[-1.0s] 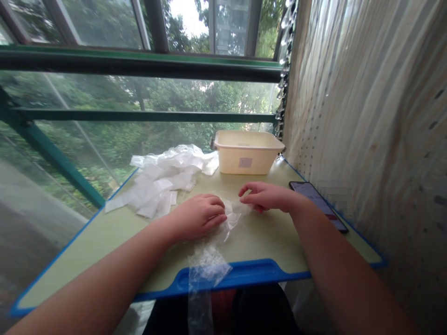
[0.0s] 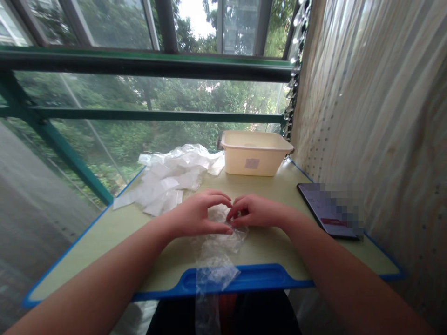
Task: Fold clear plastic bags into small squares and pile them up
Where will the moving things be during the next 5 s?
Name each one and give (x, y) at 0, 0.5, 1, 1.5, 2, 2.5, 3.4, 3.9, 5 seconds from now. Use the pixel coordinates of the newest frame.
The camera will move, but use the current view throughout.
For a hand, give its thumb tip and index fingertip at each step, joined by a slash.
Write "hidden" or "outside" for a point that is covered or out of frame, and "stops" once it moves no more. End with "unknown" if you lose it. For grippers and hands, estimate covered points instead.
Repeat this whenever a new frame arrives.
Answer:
clear plastic bag: (220, 240) (221, 240) (214, 239) (221, 236) (229, 231) (221, 231) (227, 226) (219, 229) (220, 221)
left hand: (230, 231)/(234, 213) (215, 226)/(220, 227) (192, 321)/(218, 292) (220, 246)/(216, 253) (225, 231)/(217, 237) (220, 268)/(223, 265) (222, 269)/(235, 245) (223, 285)/(222, 251) (208, 222)/(208, 226)
right hand: (235, 226)/(228, 223) (235, 229)/(227, 223) (235, 230)/(228, 223) (236, 232)/(228, 223) (238, 225)/(229, 222) (233, 225)/(233, 227) (240, 225)/(235, 226) (249, 244)/(233, 236) (239, 228)/(243, 232)

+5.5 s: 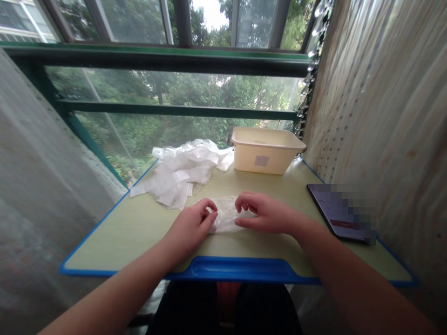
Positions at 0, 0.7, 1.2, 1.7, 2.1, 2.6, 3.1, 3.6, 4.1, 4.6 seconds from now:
left hand: (217, 213)/(218, 215) (215, 217)/(223, 213) (223, 230)/(224, 226) (214, 232)/(220, 222) (209, 220)/(215, 220) (209, 209)/(215, 201) (212, 208)/(213, 212) (212, 206)/(214, 211) (208, 208)/(213, 209) (206, 212)/(211, 211)
right hand: (240, 222)/(239, 214) (236, 224)/(228, 227) (234, 214)/(232, 215) (243, 225)/(235, 223) (241, 216)/(238, 220) (239, 201)/(234, 203) (237, 200)/(235, 203) (233, 203)/(234, 203) (231, 201)/(230, 200) (235, 198)/(229, 190)

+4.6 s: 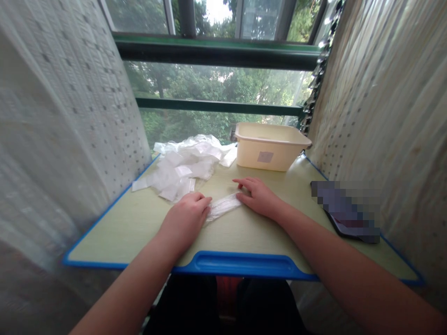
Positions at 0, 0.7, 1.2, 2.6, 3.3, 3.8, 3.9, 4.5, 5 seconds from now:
clear plastic bag: (223, 206) (219, 208) (217, 203) (244, 186) (237, 191) (234, 198) (235, 200) (239, 206) (245, 205)
left hand: (209, 207)/(214, 206) (202, 205)/(202, 208) (207, 200)/(203, 207) (243, 184)/(239, 189) (237, 176)/(234, 182) (237, 183)/(233, 187) (238, 184)/(234, 187) (240, 184)/(236, 186) (236, 178)/(236, 190)
right hand: (238, 194)/(232, 186) (236, 199)/(231, 201) (235, 196)/(233, 199) (244, 178)/(241, 182) (241, 184)/(237, 184) (237, 189)/(236, 192) (237, 184)/(236, 190) (241, 183)/(236, 181) (244, 185)/(234, 182)

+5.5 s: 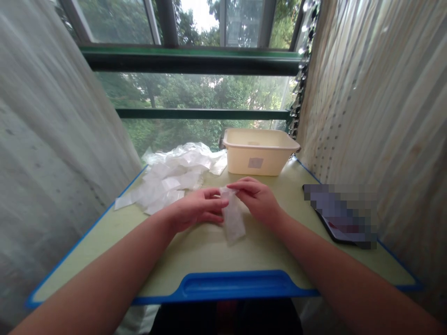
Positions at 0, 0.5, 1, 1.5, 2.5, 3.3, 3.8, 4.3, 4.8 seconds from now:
clear plastic bag: (233, 215) (225, 205) (220, 202) (220, 195) (229, 199) (229, 187) (226, 199) (228, 205) (230, 205)
left hand: (229, 200)/(231, 198) (228, 201)/(225, 199) (222, 198)/(224, 194) (221, 196)/(227, 189) (234, 202)/(231, 203) (232, 196)/(231, 198) (228, 193)/(227, 200) (231, 195)/(231, 202) (231, 199)/(229, 206)
right hand: (237, 191)/(227, 187) (231, 201)/(222, 200) (231, 212)/(220, 210) (230, 209)/(220, 201) (233, 195)/(230, 193) (229, 198)/(231, 204) (230, 197)/(232, 206) (232, 193)/(232, 202) (232, 197)/(233, 202)

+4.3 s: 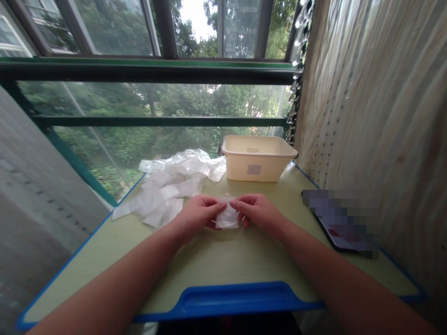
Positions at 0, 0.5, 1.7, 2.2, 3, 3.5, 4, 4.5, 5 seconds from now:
clear plastic bag: (227, 215) (229, 215) (228, 210) (228, 206) (230, 201) (230, 203) (231, 200) (233, 197) (234, 205)
left hand: (230, 204)/(230, 212) (230, 209)/(229, 215) (231, 214)/(228, 216) (224, 208)/(230, 201) (232, 207)/(234, 209) (233, 212)/(229, 207) (231, 207)/(226, 203) (231, 208)/(228, 204) (235, 209)/(239, 204)
right hand: (231, 203)/(231, 211) (231, 207)/(232, 211) (232, 211)/(234, 213) (238, 203)/(230, 202) (235, 205)/(240, 198) (233, 206)/(232, 208) (231, 205)/(229, 204) (235, 205)/(232, 205) (230, 210)/(230, 216)

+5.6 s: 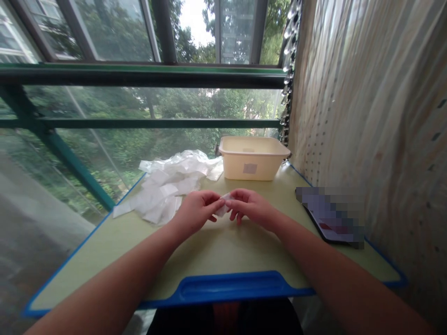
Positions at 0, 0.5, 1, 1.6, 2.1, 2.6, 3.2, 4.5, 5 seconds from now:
clear plastic bag: (224, 206) (223, 201) (227, 194) (228, 202) (226, 211) (224, 202) (226, 206) (241, 198) hidden
left hand: (228, 202)/(227, 205) (230, 209)/(227, 210) (221, 198)/(220, 198) (225, 201)/(222, 211) (224, 206)/(223, 214) (224, 202)/(222, 208) (223, 204)/(221, 210) unknown
right hand: (225, 203)/(226, 203) (227, 199)/(228, 200) (234, 189)/(235, 191) (227, 203)/(225, 200) (233, 205)/(230, 209) (230, 201)/(226, 203) (232, 202)/(229, 202) (241, 195)/(241, 193) unknown

